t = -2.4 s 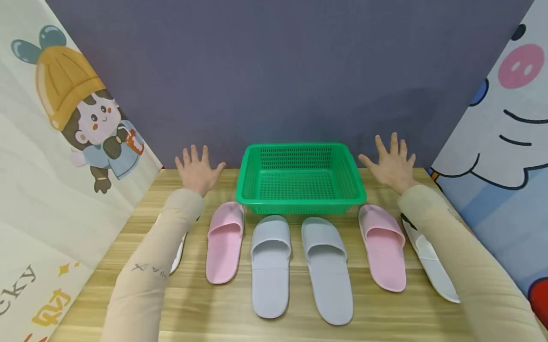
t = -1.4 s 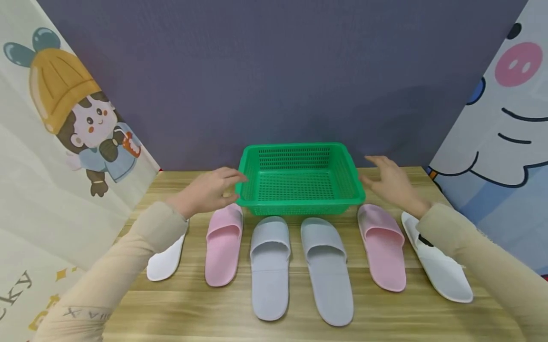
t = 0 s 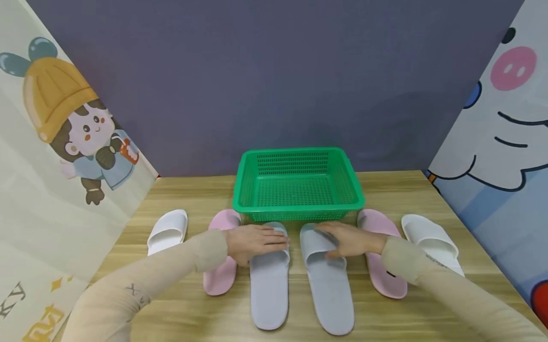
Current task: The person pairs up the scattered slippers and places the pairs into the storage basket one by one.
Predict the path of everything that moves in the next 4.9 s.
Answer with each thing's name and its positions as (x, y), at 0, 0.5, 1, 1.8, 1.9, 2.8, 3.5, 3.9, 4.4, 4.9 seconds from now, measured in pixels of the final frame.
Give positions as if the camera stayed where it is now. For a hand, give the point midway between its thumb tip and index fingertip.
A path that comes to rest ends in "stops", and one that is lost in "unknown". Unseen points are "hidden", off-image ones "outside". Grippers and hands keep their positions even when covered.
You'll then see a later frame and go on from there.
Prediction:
gray slipper: (269, 275) (270, 274) (273, 275) (270, 269) (268, 265) (252, 242) (252, 208) (249, 192) (248, 180) (246, 180)
gray slipper: (327, 276) (327, 276) (324, 276) (332, 272) (335, 270) (365, 260) (371, 222) (368, 206) (364, 185) (347, 177)
left hand: (273, 258) (276, 257) (276, 257) (260, 254) (257, 252) (240, 240) (241, 211) (240, 194) (238, 182) (239, 183)
right hand: (323, 243) (323, 245) (320, 245) (338, 241) (342, 241) (381, 230) (398, 199) (396, 186) (399, 169) (388, 164)

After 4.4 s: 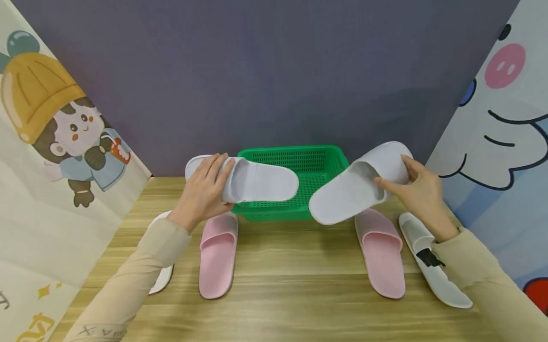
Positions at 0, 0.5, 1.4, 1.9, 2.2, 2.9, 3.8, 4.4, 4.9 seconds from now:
gray slipper: (244, 181) (243, 180) (261, 167) (263, 167) (257, 170) (263, 172) (275, 180) (280, 178) (283, 178)
gray slipper: (361, 184) (346, 176) (335, 159) (329, 158) (319, 161) (311, 163) (311, 175) stops
left hand: (234, 182) (235, 184) (259, 171) (261, 171) (257, 173) (266, 175) (277, 182) (282, 180) (287, 179)
right hand: (396, 167) (385, 162) (369, 148) (361, 149) (353, 150) (342, 156) (336, 170) (330, 170) (327, 170)

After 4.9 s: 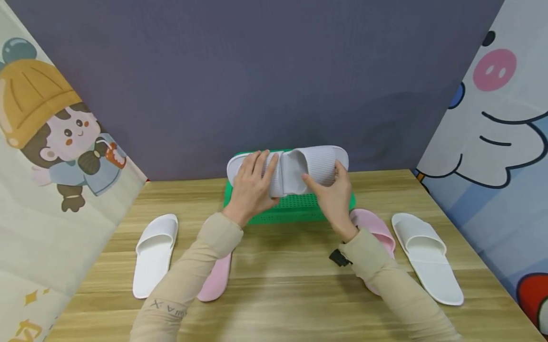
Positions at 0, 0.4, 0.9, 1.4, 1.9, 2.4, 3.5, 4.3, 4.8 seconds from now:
gray slipper: (276, 175) (272, 177) (264, 194) (274, 183) (275, 183) (275, 182) (284, 174) (291, 163) (273, 162)
gray slipper: (301, 170) (297, 171) (291, 193) (298, 180) (297, 180) (295, 180) (309, 176) (314, 164) (294, 160)
left hand: (280, 176) (275, 179) (268, 196) (279, 185) (281, 186) (280, 185) (242, 192) (235, 186) (234, 187)
right hand: (318, 166) (320, 169) (311, 198) (314, 183) (311, 184) (309, 184) (330, 180) (333, 167) (307, 160)

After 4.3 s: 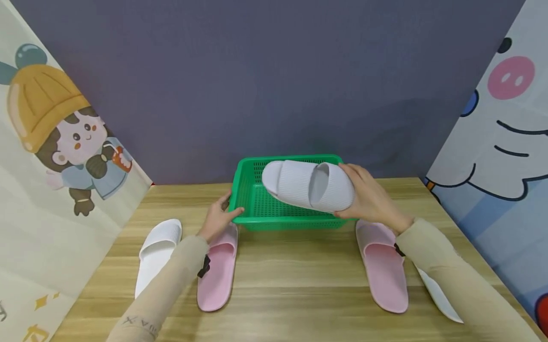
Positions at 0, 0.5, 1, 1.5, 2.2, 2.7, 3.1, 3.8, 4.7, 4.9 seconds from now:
gray slipper: (295, 183) (277, 180) (283, 180) (283, 176) (281, 192) stops
gray slipper: (320, 186) (300, 179) (303, 182) (303, 177) (302, 190) stops
left hand: (237, 199) (236, 200) (233, 202) (236, 199) (236, 200) (236, 201) (236, 197) (231, 191) (203, 239) (211, 241)
right hand: (341, 190) (314, 178) (315, 180) (315, 175) (316, 176) (319, 173) (329, 172) (355, 167) (386, 223) (383, 233)

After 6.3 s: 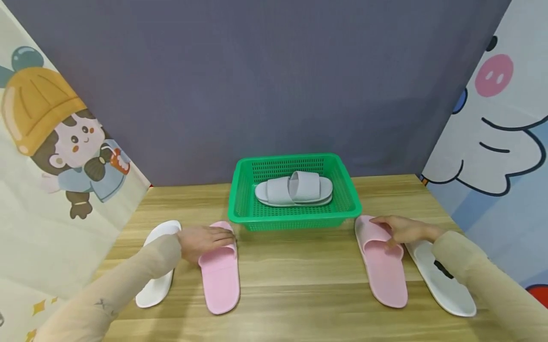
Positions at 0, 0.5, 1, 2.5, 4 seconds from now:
pink slipper: (219, 267) (229, 258) (228, 249) (212, 212) (276, 173)
pink slipper: (381, 259) (382, 251) (381, 235) (381, 208) (349, 159)
left hand: (222, 254) (219, 253) (217, 250) (208, 210) (267, 176)
right hand: (383, 237) (390, 229) (399, 216) (420, 201) (375, 154)

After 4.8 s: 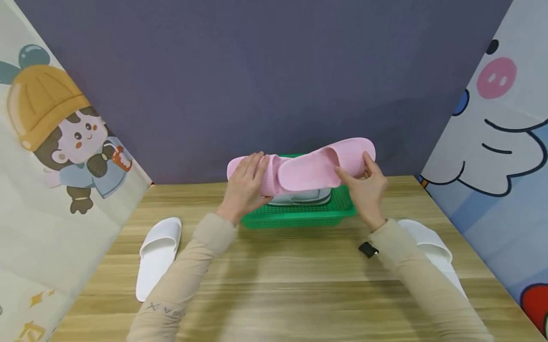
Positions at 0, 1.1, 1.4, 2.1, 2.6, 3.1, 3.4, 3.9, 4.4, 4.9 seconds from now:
pink slipper: (271, 175) (276, 177) (276, 176) (280, 174) (281, 173) (275, 177) (274, 188) (271, 193) (272, 192) (274, 191)
pink slipper: (327, 165) (314, 169) (309, 170) (305, 169) (303, 168) (299, 172) (299, 186) (295, 192) stops
left hand: (271, 177) (279, 176) (281, 176) (283, 174) (284, 174) (277, 178) (278, 190) stops
right hand: (355, 159) (337, 164) (332, 165) (324, 166) (321, 166) (324, 169) (321, 188) (314, 195) stops

